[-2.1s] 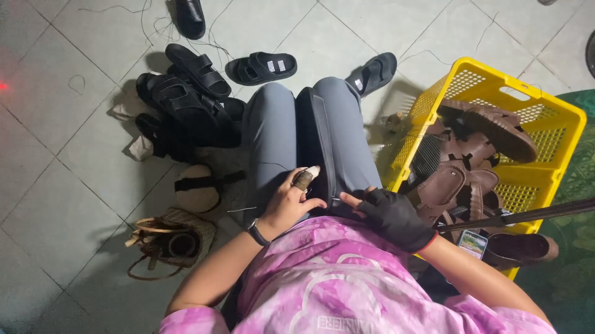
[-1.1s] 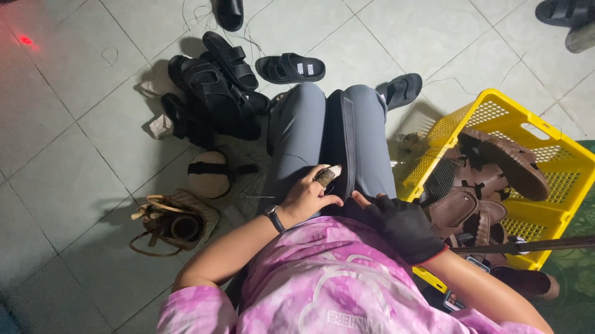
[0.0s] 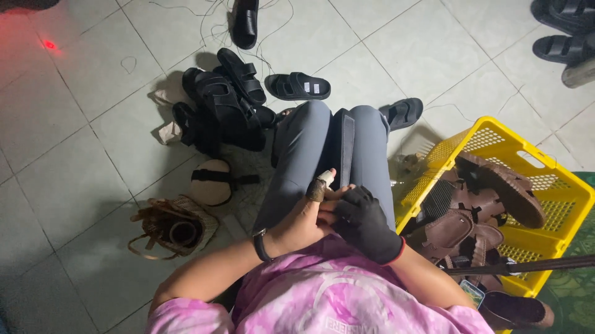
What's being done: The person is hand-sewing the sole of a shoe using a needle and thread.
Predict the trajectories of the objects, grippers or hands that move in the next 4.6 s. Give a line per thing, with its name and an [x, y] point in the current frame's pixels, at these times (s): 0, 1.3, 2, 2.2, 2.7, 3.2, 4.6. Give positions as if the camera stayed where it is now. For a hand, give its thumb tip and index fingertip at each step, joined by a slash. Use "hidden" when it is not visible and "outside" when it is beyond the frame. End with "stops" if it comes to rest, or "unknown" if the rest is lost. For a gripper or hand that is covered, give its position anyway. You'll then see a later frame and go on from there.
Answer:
sewing awl needle: hidden [337, 204] [401, 188] [420, 183] [465, 171] hidden [376, 199]
black sewing thread: hidden hidden hidden [322, 202] [378, 189] [380, 191] [370, 204]
left hand: [337, 218]/[336, 167] [315, 202]/[299, 210] [318, 201]/[319, 188] [302, 200]/[296, 194] [299, 193]/[282, 191] [306, 210]/[303, 178] [365, 193]/[353, 157]
right hand: [320, 214]/[319, 203] [351, 229]/[346, 206] [477, 158]/[508, 126] [447, 141]/[474, 129] [457, 192]/[464, 179] [417, 215]/[425, 194] [382, 224]/[381, 215]

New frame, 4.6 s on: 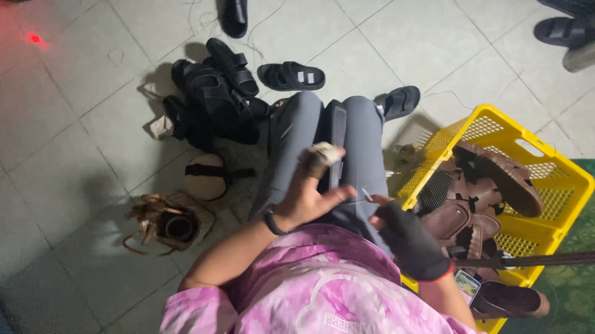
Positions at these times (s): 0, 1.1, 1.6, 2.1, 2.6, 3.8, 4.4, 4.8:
black sandal: [334, 139] [334, 141] [331, 150] [333, 152] [332, 151] [323, 164] [332, 166] [334, 167]
sewing awl needle: [367, 195] [355, 206] [381, 202] [338, 200] [339, 200] [338, 216] [339, 216] hidden
black sewing thread: [361, 201] [375, 178] [370, 203] [365, 153] [361, 154] [364, 158] [363, 162] [366, 162]
left hand: [354, 192]/[341, 154] [346, 189]/[349, 170] [350, 209]/[368, 178] [337, 219]/[330, 167] [335, 217]/[334, 170] [326, 218]/[331, 224] [323, 218]/[323, 202] [304, 232]/[306, 217]
right hand: [373, 221]/[373, 212] [358, 221]/[361, 180] [403, 211]/[398, 200] [348, 222]/[354, 213] [355, 220]/[359, 213] [337, 240]/[343, 211] [353, 237]/[344, 211] [352, 258]/[346, 229]

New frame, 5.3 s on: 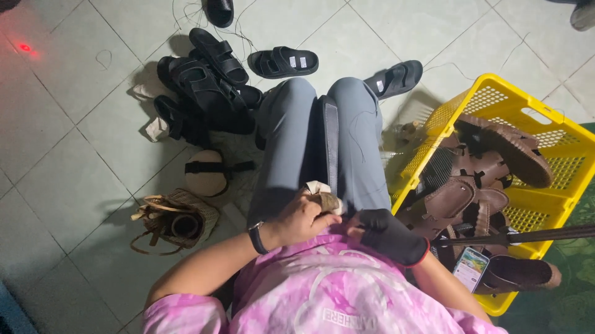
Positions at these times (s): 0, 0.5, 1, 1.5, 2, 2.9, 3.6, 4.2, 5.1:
sewing awl needle: hidden hidden hidden [355, 218] [353, 194] [333, 195] [336, 194] [342, 195] [372, 190]
black sewing thread: [356, 139] [351, 155] [362, 176] [371, 194] hidden hidden hidden hidden [355, 194]
left hand: [336, 222]/[333, 216] [346, 230]/[337, 197] [316, 198]/[319, 208] [320, 202]/[309, 205] [315, 202]/[301, 186] [335, 211]/[322, 168] [336, 207]/[327, 170] [341, 209]/[331, 166] [321, 198]/[330, 182]
right hand: [347, 236]/[345, 234] [372, 260]/[373, 254] [353, 183]/[357, 148] [345, 225]/[339, 219] [339, 208]/[338, 196] [353, 214]/[342, 195] [354, 212]/[348, 195] [348, 217]/[344, 186] [402, 217]/[384, 187]

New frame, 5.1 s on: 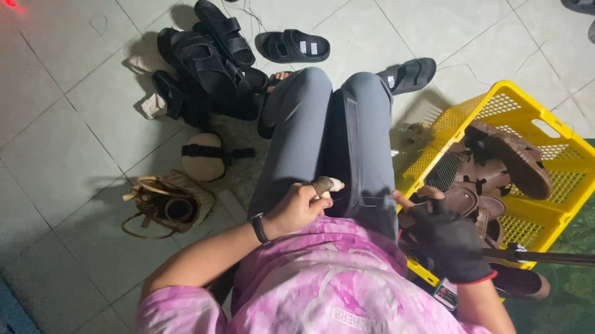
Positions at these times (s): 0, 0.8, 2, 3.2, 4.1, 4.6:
sewing awl needle: [383, 196] [354, 209] hidden [360, 196] [343, 194] [340, 193]
black sewing thread: [366, 199] hidden [355, 193] [322, 167] hidden hidden
left hand: [330, 200]/[342, 185] [343, 213]/[337, 216] [333, 223]/[312, 200] [300, 136]/[290, 106] [341, 216]/[338, 158] [342, 211]/[341, 162]
right hand: [411, 226]/[397, 195] [368, 225]/[364, 215] [467, 129]/[462, 116] [371, 214]/[373, 195] [370, 211]/[352, 190] [349, 214]/[336, 185]

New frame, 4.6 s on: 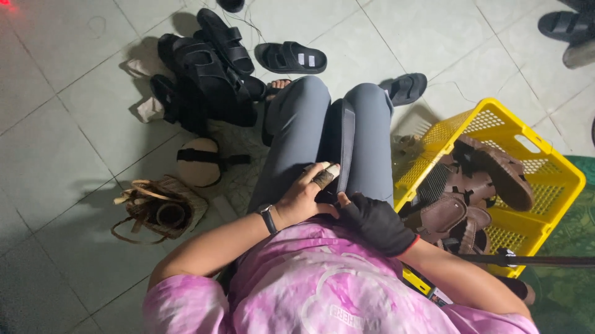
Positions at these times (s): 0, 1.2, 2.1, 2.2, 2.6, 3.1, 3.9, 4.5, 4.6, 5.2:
sewing awl needle: [337, 198] hidden hidden hidden [350, 208] [358, 202] [347, 196] [343, 194] [344, 194] [360, 198]
left hand: [340, 216]/[339, 168] [325, 217]/[319, 212] [336, 215]/[327, 212] [332, 220]/[322, 204] [329, 195]/[335, 201] [330, 109]/[342, 123] [343, 212]/[336, 169] [347, 210]/[335, 177] [339, 209]/[325, 195] [337, 196]/[338, 182]
right hand: [347, 218]/[334, 190] [361, 243]/[353, 219] [495, 167]/[497, 165] [542, 137]/[543, 137] [353, 223]/[351, 193] [348, 206]/[346, 201] [365, 214]/[354, 196] [350, 214]/[352, 192] [351, 216]/[357, 198] [375, 219]/[364, 198]

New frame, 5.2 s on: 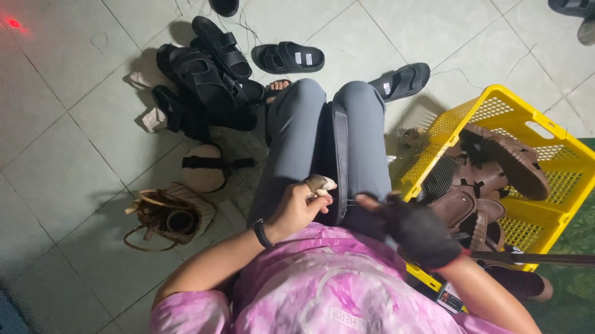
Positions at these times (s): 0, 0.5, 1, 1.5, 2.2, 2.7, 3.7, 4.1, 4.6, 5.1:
sewing awl needle: [351, 201] [361, 201] [353, 198] [346, 195] [354, 198] [340, 195] [349, 198] [348, 203] [357, 205] [355, 210]
left hand: [330, 199]/[330, 185] [342, 212]/[336, 208] [336, 227]/[321, 225] [321, 203]/[327, 208] [291, 126]/[281, 117] [336, 212]/[326, 171] [332, 214]/[329, 209] [333, 204]/[334, 185] [342, 218]/[332, 211] [346, 222]/[339, 218]
right hand: [368, 222]/[356, 201] [370, 214]/[366, 205] [432, 173]/[438, 165] [353, 215]/[352, 188] [362, 214]/[357, 191] [358, 209]/[344, 191] [353, 224]/[357, 199] [366, 223]/[358, 205] [366, 222]/[364, 210] [362, 224]/[364, 213]

